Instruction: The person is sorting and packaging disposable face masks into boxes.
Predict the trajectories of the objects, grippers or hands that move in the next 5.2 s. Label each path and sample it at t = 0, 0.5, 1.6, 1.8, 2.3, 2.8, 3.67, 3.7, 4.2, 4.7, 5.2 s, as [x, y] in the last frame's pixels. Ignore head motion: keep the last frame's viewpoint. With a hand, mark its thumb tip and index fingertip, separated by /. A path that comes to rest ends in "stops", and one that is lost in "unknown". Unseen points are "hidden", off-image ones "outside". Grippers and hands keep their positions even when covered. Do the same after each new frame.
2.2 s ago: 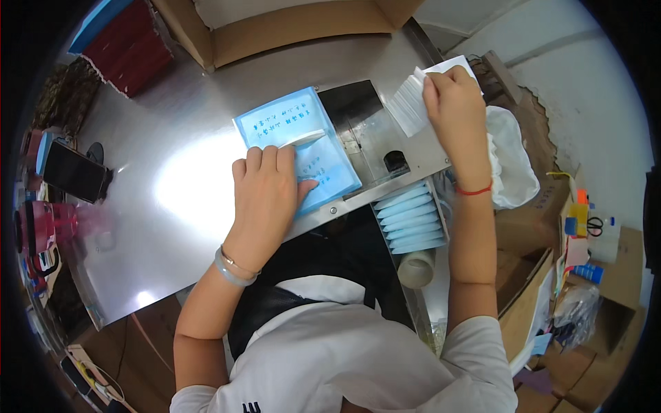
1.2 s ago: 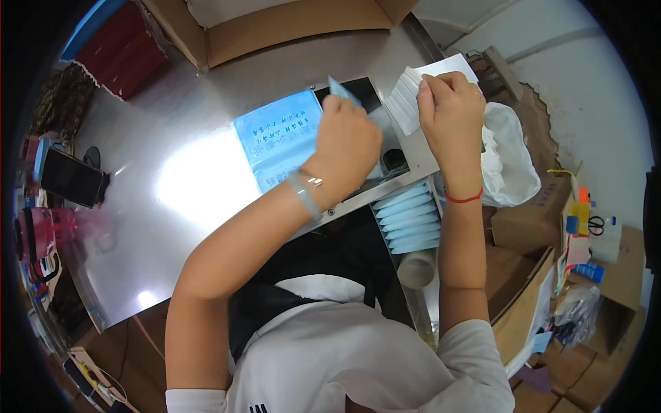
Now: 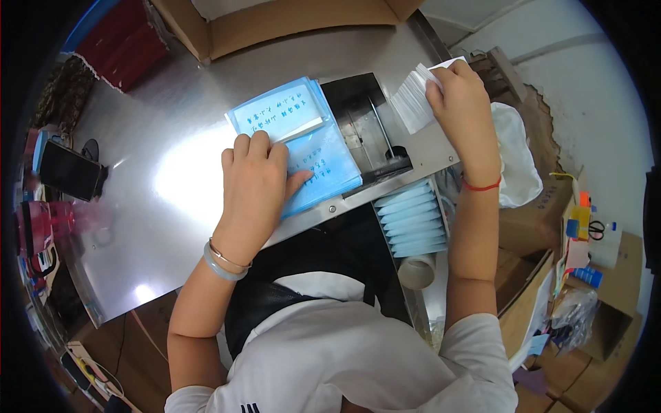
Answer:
blue printed plastic pouch: [292, 142] [295, 154] [378, 127] [378, 127] hidden hidden hidden hidden hidden hidden hidden
blue printed plastic pouch: hidden hidden [300, 146] [290, 138] [294, 144] [303, 153] [377, 154] [377, 154] hidden hidden hidden
folded white tissue bundle: [429, 74] [288, 140] hidden hidden hidden hidden hidden hidden hidden hidden hidden
folded white tissue bundle: hidden hidden [415, 106] [286, 170] [281, 116] hidden hidden hidden hidden hidden hidden
folded white tissue bundle: hidden hidden hidden hidden [418, 83] [281, 109] hidden hidden hidden hidden hidden
folded white tissue bundle: hidden hidden hidden hidden hidden hidden [386, 112] [330, 139] [284, 113] [282, 110] [279, 114]
folded white tissue bundle: hidden hidden hidden hidden hidden hidden hidden hidden [421, 89] [435, 62] [289, 159]
left hand: [298, 176]/[279, 156] [300, 173]/[279, 157] [279, 185]/[294, 148] [259, 189]/[268, 151] [298, 179]/[285, 150] [298, 171]/[276, 157] [266, 187]/[279, 151] [261, 187]/[271, 152] [286, 182]/[288, 154] [295, 176]/[284, 146] [298, 168]/[275, 148]
right hand: [433, 79]/[436, 73] [323, 135]/[305, 131] [420, 127]/[410, 96] [292, 184]/[274, 167] [423, 87]/[427, 83] [321, 106]/[317, 97] [402, 125]/[391, 98] [364, 156]/[347, 134] [416, 95]/[418, 80] [427, 71]/[435, 66] [331, 131]/[304, 126]

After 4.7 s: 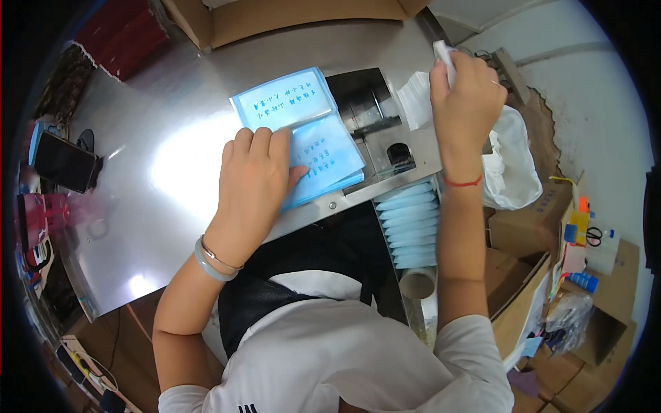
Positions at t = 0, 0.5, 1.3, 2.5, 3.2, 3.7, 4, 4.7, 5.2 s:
blue printed plastic pouch: [299, 134] [297, 144] [382, 136] hidden hidden hidden hidden hidden hidden
blue printed plastic pouch: hidden hidden [302, 143] [301, 146] [304, 145] [359, 136] [359, 136] hidden hidden
blue printed plastic pouch: hidden hidden hidden hidden hidden [303, 140] [290, 134] [300, 144] [300, 149]
folded white tissue bundle: [445, 60] [290, 153] hidden hidden hidden hidden hidden hidden hidden
folded white tissue bundle: hidden hidden [425, 93] [287, 116] [288, 109] hidden hidden hidden hidden
folded white tissue bundle: hidden hidden hidden [423, 96] [319, 166] hidden hidden hidden hidden
folded white tissue bundle: hidden hidden hidden hidden hidden [427, 105] [293, 161] [288, 115] [289, 113]
folded white tissue bundle: hidden hidden hidden hidden hidden hidden hidden [422, 101] [310, 165]
left hand: [295, 170]/[286, 139] [299, 163]/[276, 141] [292, 171]/[289, 143] [302, 181]/[282, 159] [310, 152]/[299, 142] [318, 159]/[326, 139] [257, 182]/[264, 152] [299, 183]/[282, 150] [297, 164]/[278, 152]
right hand: [436, 69]/[445, 64] [335, 126]/[306, 119] [430, 103]/[433, 92] [427, 100]/[433, 98] [413, 102]/[415, 96] [430, 118]/[429, 104] [292, 180]/[281, 165] [424, 102]/[429, 96] [335, 134]/[317, 131]

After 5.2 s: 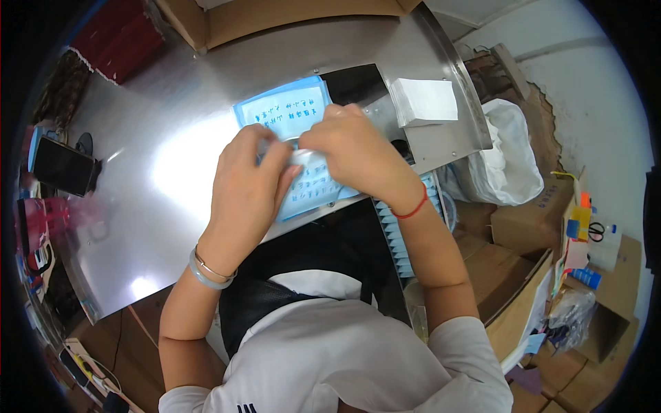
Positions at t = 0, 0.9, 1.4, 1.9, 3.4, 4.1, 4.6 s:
blue printed plastic pouch: [296, 148] [383, 131] hidden hidden hidden hidden hidden
blue printed plastic pouch: hidden [286, 130] [284, 124] [296, 139] [327, 122] [382, 126] hidden
blue printed plastic pouch: hidden hidden hidden hidden hidden [298, 145] [284, 130]
folded white tissue bundle: hidden [288, 157] [269, 104] [284, 113] [302, 81] hidden hidden
folded white tissue bundle: hidden hidden [409, 101] [419, 114] [356, 140] hidden hidden
folded white tissue bundle: hidden hidden hidden hidden [417, 106] [428, 108] [279, 180]
left hand: [293, 163]/[274, 151] [261, 183]/[261, 147] [298, 174]/[285, 143] [299, 173]/[283, 161] [329, 125]/[328, 116] [287, 173]/[280, 145] [265, 187]/[266, 150]
right hand: [332, 132]/[314, 129] [290, 180]/[271, 166] [412, 106]/[415, 100] [418, 120]/[421, 114] [415, 106]/[422, 94] [417, 119]/[423, 102] [328, 172]/[314, 146]

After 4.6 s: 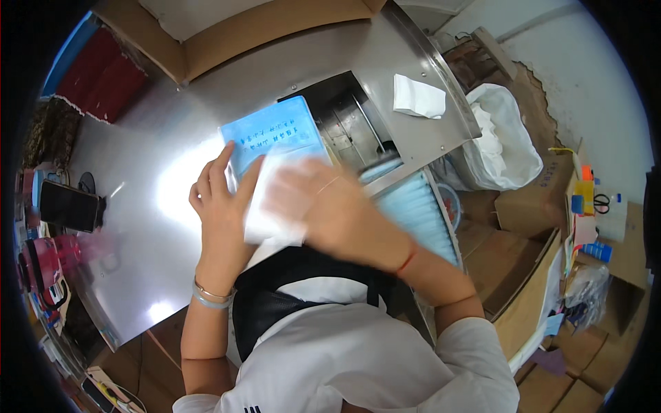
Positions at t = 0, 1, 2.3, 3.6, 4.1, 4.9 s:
blue printed plastic pouch: [277, 147] [286, 158] [277, 161] [285, 159] [286, 169] [289, 166]
folded white tissue bundle: [277, 196] [268, 129] [267, 136] [270, 130] [264, 123] [263, 123]
folded white tissue bundle: [418, 97] [277, 74] [333, 224] [438, 47] [280, 153] [283, 153]
left hand: [265, 203]/[262, 169] [290, 193]/[271, 174] [364, 252]/[351, 234] [285, 182]/[267, 173] [288, 183]/[272, 172] [295, 184]/[270, 172]
right hand: [322, 184]/[305, 161] [328, 85]/[333, 77] [335, 165]/[328, 166] [434, 66]/[441, 58] [305, 151]/[294, 136] [267, 144]/[281, 143]

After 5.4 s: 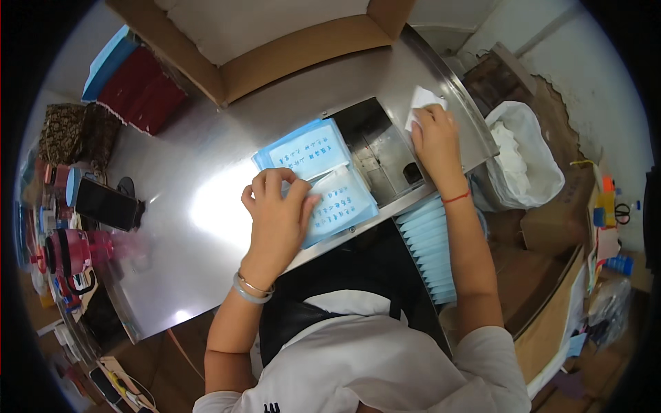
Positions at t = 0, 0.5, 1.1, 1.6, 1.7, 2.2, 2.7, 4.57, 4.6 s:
blue printed plastic pouch: [318, 181] [354, 161] [396, 140] hidden hidden hidden hidden hidden hidden
thin white tissue: [424, 105] [436, 133] [436, 133] [436, 133] [436, 133] hidden hidden hidden hidden
long stack of white tissues: hidden hidden hidden outside outside [458, 147] [468, 153] [430, 62] [430, 62]
left hand: [317, 196]/[304, 184] [380, 153]/[372, 116] unknown
right hand: [414, 121]/[415, 113] [454, 61]/[453, 46] unknown

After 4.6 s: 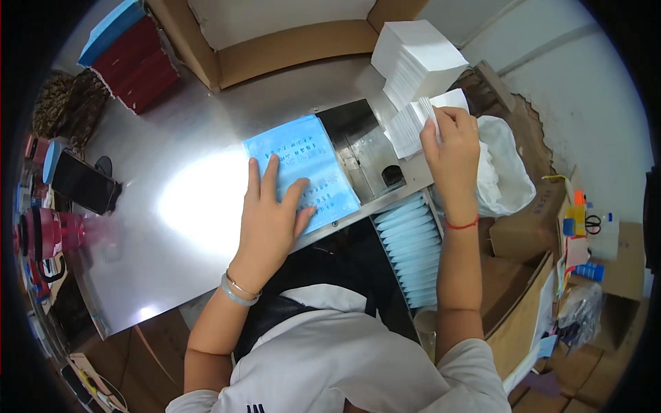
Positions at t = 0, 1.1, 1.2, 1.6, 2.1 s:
folded white tissue bundle: [430, 114] [289, 141] [290, 139] [290, 140] [266, 142]
folded white tissue bundle: hidden [422, 112] [422, 113] [424, 114] [301, 147]
left hand: [299, 206]/[300, 179] [306, 206]/[289, 176] [305, 207]/[286, 181] [308, 199]/[288, 175] [309, 192]/[291, 175]
right hand: [433, 124]/[435, 108] [424, 119]/[429, 116] [423, 120]/[429, 118] [425, 119]/[430, 115] [325, 145]/[315, 134]

